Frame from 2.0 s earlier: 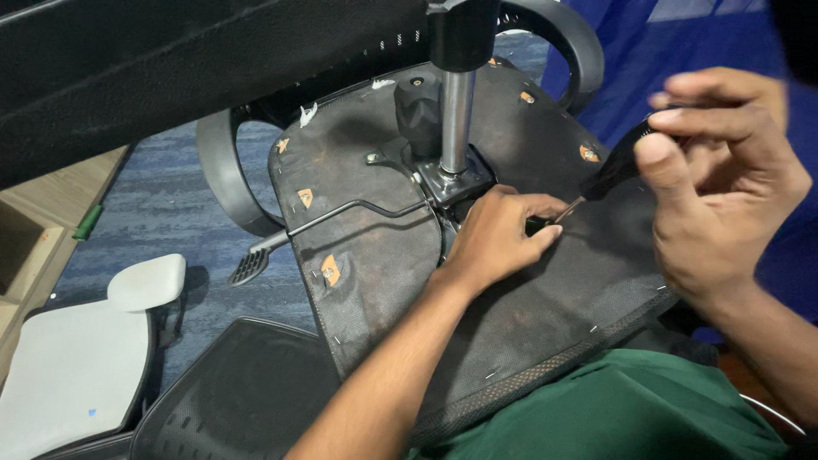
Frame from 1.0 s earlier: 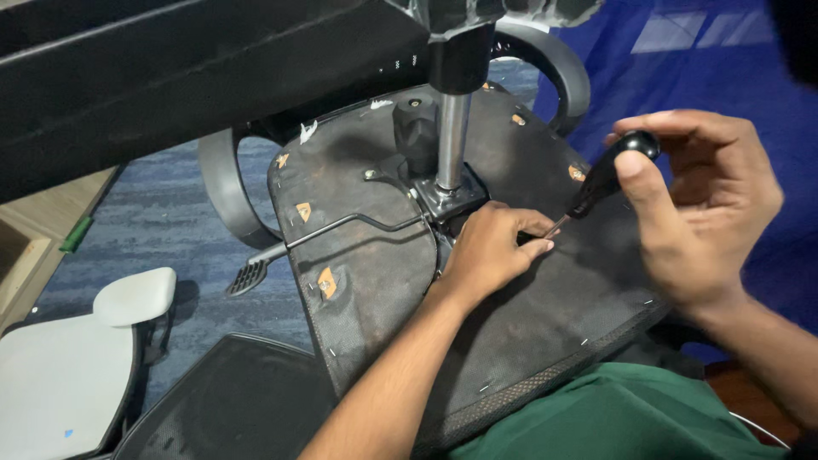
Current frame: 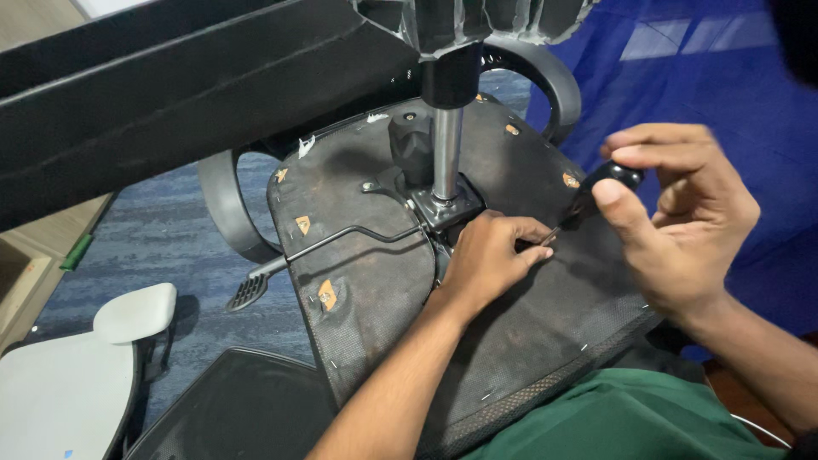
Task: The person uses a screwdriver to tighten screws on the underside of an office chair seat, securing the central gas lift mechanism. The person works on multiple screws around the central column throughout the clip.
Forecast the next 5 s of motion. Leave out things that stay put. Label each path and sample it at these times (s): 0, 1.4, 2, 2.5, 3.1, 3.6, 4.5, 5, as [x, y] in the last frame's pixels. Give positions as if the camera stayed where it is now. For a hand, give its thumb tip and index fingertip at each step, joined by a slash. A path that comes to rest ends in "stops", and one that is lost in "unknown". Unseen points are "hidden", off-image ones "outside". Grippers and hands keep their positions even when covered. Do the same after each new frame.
right hand: [607, 176]/[626, 150] [627, 157]/[644, 138] [622, 167]/[638, 153] [620, 160]/[635, 139] [601, 170]/[630, 160] [601, 182]/[606, 154] [591, 159]/[606, 130] [630, 170]/[612, 143]

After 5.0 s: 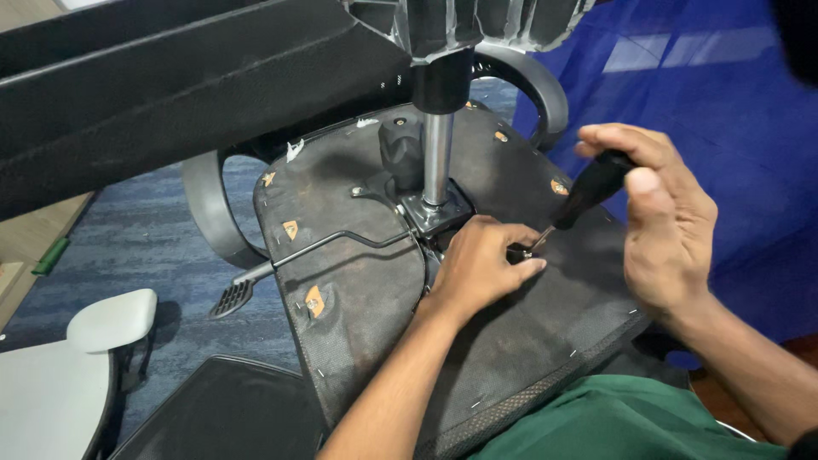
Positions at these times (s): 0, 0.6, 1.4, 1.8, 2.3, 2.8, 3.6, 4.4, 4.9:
black-handled screwdriver: [585, 192] [566, 205] [571, 211] [569, 213] [571, 215] [584, 213] [587, 207] [566, 209] [565, 208]
right hand: [619, 175]/[601, 149] [580, 190]/[580, 162] [586, 195]/[598, 163] [577, 193]/[582, 167] [574, 202]/[584, 161] [614, 206]/[614, 169] [594, 194]/[614, 161] [580, 207]/[587, 170] [589, 209]/[581, 176]

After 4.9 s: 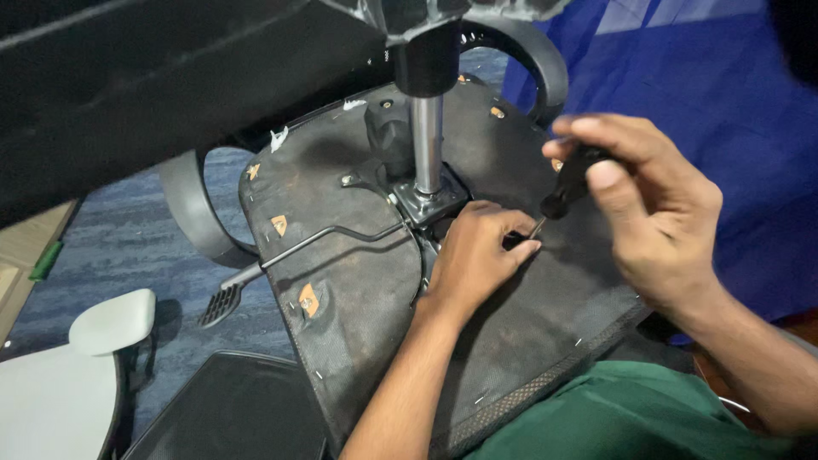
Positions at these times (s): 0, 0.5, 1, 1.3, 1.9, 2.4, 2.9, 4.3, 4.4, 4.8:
black-handled screwdriver: [569, 185] [561, 201] [572, 194] [581, 189] [585, 175] [581, 179] [587, 195] [556, 183] [556, 182] [562, 167]
left hand: [536, 245]/[535, 227] [534, 243]/[538, 224] [536, 245]/[535, 219] [530, 245]/[537, 221] [534, 242]/[543, 214] [534, 242]/[539, 217] [545, 256]/[530, 193] [577, 358]/[580, 251] [574, 357]/[585, 251] [543, 361]/[566, 267]
right hand: [595, 185]/[586, 150] [572, 192]/[573, 156] [557, 191]/[571, 151] [596, 159]/[604, 125] [620, 153]/[601, 117] [611, 161]/[611, 120] [561, 170]/[590, 126] [546, 149]/[543, 111] [549, 149]/[545, 112] [583, 127]/[563, 89]

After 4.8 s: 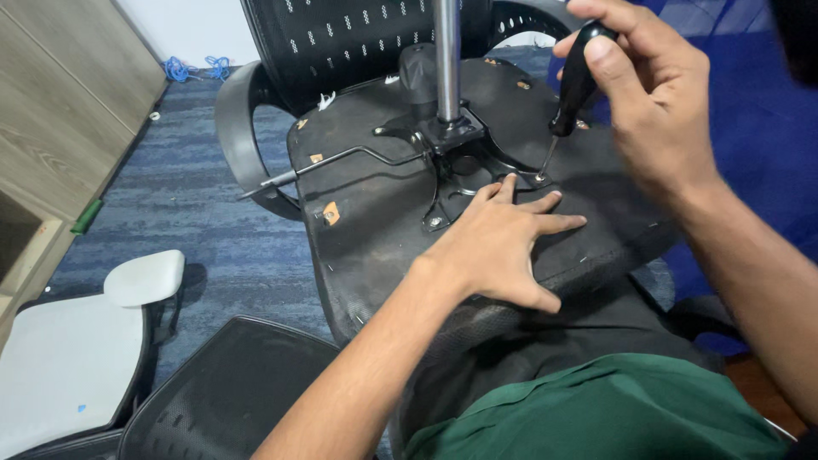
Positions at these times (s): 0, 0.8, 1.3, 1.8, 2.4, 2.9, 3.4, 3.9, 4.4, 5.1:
black-handled screwdriver: [574, 92] [576, 84] [578, 83] [573, 111] [578, 110] [581, 123] [578, 120] [576, 115] [594, 119] [573, 109]
left hand: [549, 305]/[576, 218] [545, 178]/[538, 166] [544, 182]/[538, 169] [545, 186]/[540, 172] stops
right hand: [593, 49]/[577, 18] [595, 20]/[593, 27] [584, 40]/[587, 11] [589, 75]/[592, 62] [587, 79]/[595, 49] [580, 102]/[596, 67] [557, 82]/[583, 56] [579, 72]/[581, 46] [584, 80]/[629, 63] [587, 73]/[605, 55]

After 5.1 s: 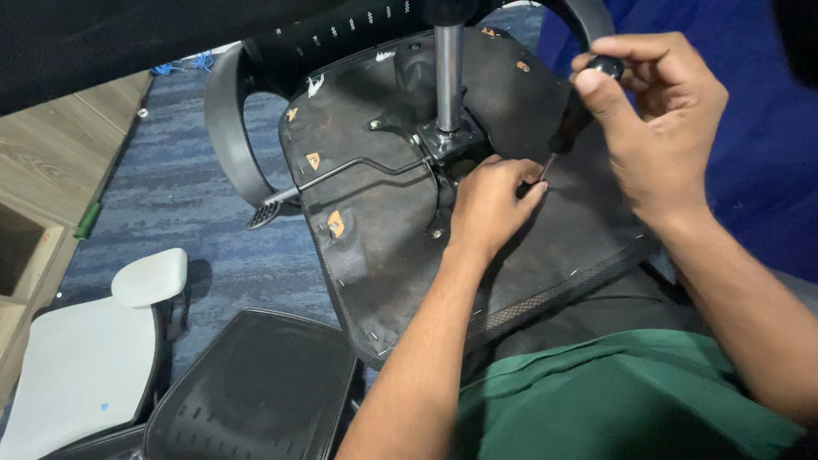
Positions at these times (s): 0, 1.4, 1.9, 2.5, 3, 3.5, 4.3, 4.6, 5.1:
black-handled screwdriver: [574, 118] [589, 117] [598, 113] [599, 100] [595, 105] [587, 128] [581, 124] [587, 119] [586, 110]
right hand: [588, 83]/[607, 61] [613, 78]/[635, 62] [631, 77]/[643, 65] [631, 58]/[636, 56] [625, 64]/[640, 49] [617, 85]/[630, 71] [605, 98]/[609, 84] [608, 82]/[630, 58] [616, 78]/[634, 62]

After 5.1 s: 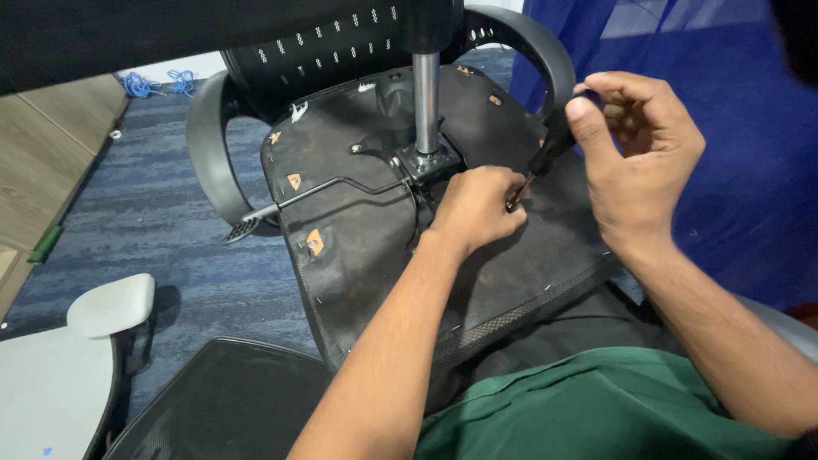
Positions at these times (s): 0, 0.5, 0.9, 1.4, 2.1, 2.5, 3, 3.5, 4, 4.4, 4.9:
black-handled screwdriver: [555, 141] [564, 136] [570, 138] [572, 137] [567, 143] [567, 147] [565, 138] [574, 135] [587, 134] [579, 132] [577, 134]
right hand: [580, 113]/[596, 99] [592, 107]/[611, 89] [602, 101]/[629, 81] [597, 97]/[605, 92] [585, 104]/[600, 100] [583, 101]/[607, 98] [594, 109]/[613, 91] [611, 109]/[611, 97] [623, 110]/[630, 102] [617, 112]/[617, 102] [606, 96]/[613, 82]

